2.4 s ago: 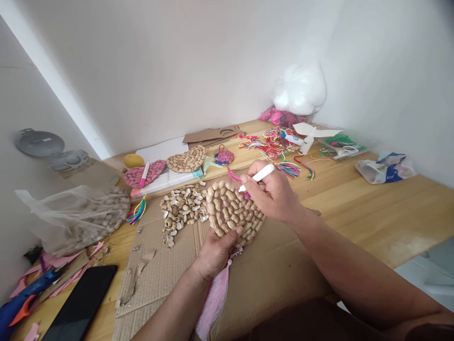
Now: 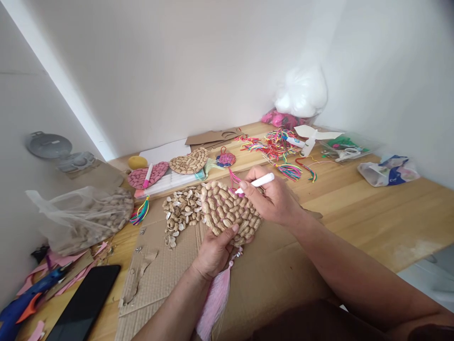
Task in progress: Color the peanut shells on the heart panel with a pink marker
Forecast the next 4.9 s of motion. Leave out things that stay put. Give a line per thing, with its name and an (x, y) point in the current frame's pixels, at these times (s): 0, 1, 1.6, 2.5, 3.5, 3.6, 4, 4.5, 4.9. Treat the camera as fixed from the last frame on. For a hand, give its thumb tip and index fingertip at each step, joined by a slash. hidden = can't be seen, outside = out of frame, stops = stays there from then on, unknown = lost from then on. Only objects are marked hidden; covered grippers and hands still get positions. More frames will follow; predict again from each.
peanut shell heart panel with pink tassel: (230, 212) (234, 214) (234, 214) (230, 217) (234, 216) (235, 215) stops
white marker with pink tip: (255, 184) (260, 180) (261, 178) (268, 178) (265, 181) (264, 184) (264, 185) (265, 185) (268, 185)
left hand: (240, 224)/(231, 205) (242, 227)/(236, 206) (242, 229)/(232, 204) (234, 232)/(233, 206) (238, 228)/(235, 209) (239, 229)/(236, 210) (243, 229)/(240, 211) stops
right hand: (243, 185)/(249, 192) (247, 177)/(252, 188) (247, 176)/(254, 186) (255, 177)/(253, 183) (254, 182)/(257, 185) (251, 187)/(256, 188) (251, 189)/(253, 189) (253, 185)/(258, 190) (256, 182)/(260, 190)

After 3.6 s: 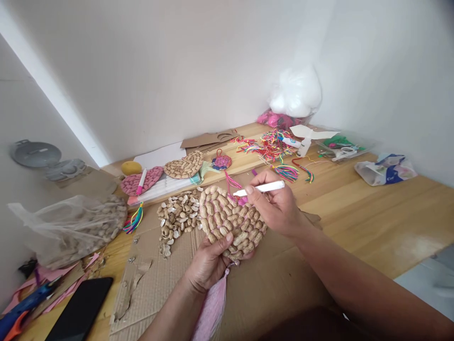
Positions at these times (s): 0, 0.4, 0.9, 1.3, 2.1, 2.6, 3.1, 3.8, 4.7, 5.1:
white marker with pink tip: (259, 189) (259, 190) (260, 189) (263, 189) (259, 190) (259, 191) (256, 194) (256, 194) (251, 199) (254, 198)
right hand: (246, 192)/(250, 193) (245, 194)/(248, 194) (248, 190)/(253, 194) (250, 187)/(255, 195) (249, 191)/(252, 196) (248, 191)/(252, 197) (246, 195)/(249, 199) (246, 196)/(248, 199) (244, 201)/(244, 203) (246, 200)/(246, 199)

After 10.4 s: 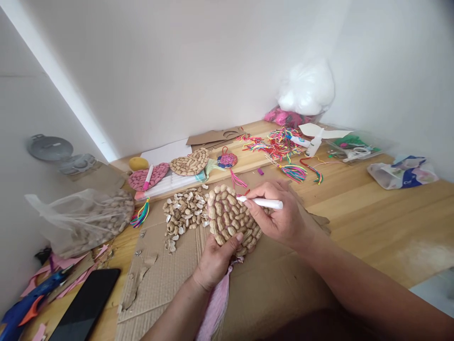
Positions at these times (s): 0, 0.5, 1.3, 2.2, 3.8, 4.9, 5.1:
white marker with pink tip: (260, 202) (256, 218) (259, 217) (259, 215) (258, 214) (267, 225) (269, 219)
right hand: (249, 201)/(250, 202) (241, 213)/(244, 213) (243, 212)/(246, 211) (246, 211)/(248, 212) (245, 210)/(248, 212) (249, 214)/(255, 224) (253, 210)/(258, 220)

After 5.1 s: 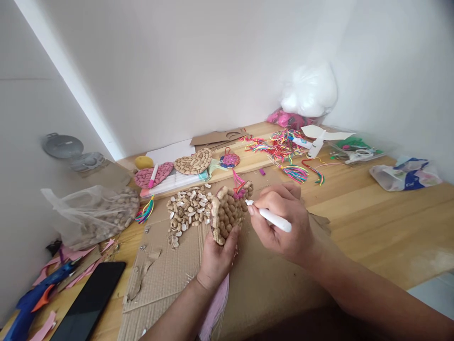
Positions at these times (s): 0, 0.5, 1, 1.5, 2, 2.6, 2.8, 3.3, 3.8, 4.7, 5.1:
peanut shell heart panel with pink tassel: (234, 213) (231, 215) (230, 215) (227, 213) stops
white marker with pink tip: (269, 215) (260, 214) (262, 213) (253, 213) (251, 215) (247, 218) (247, 218) (249, 215) (251, 208) (255, 206) (255, 207)
right hand: (253, 206)/(258, 216) (246, 209)/(249, 213) (247, 210)/(249, 212) (242, 210)/(245, 213) (240, 210)/(245, 217) (237, 213)/(238, 214) (238, 211)/(242, 217) (238, 211)/(240, 215) (243, 206)/(242, 211) (243, 205)/(247, 207) (243, 204)/(248, 207)

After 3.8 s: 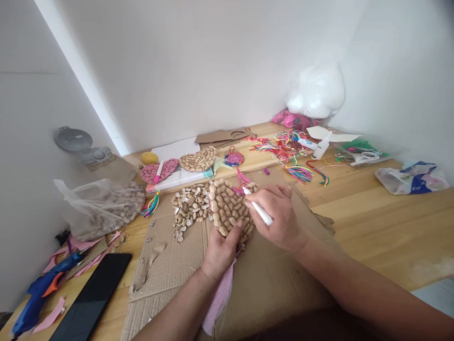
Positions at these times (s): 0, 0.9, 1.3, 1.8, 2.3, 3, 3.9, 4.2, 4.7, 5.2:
white marker with pink tip: (258, 206) (261, 204) (261, 204) (268, 194) (265, 204) (266, 203) (265, 206) (260, 216) stops
left hand: (245, 219)/(243, 209) (244, 222)/(243, 211) (243, 221)/(241, 208) (245, 221)/(243, 210) (247, 224)/(244, 216) (245, 224)/(244, 214) (250, 223)/(246, 220) (248, 224)/(248, 216) (248, 224)/(248, 218) (248, 223)/(244, 216)
right hand: (249, 204)/(248, 208) (250, 202)/(254, 204) (250, 201)/(254, 204) (257, 196)/(257, 197) (259, 204)/(258, 203) (258, 204)/(258, 204) (257, 207)/(257, 207) (251, 213)/(251, 215) stops

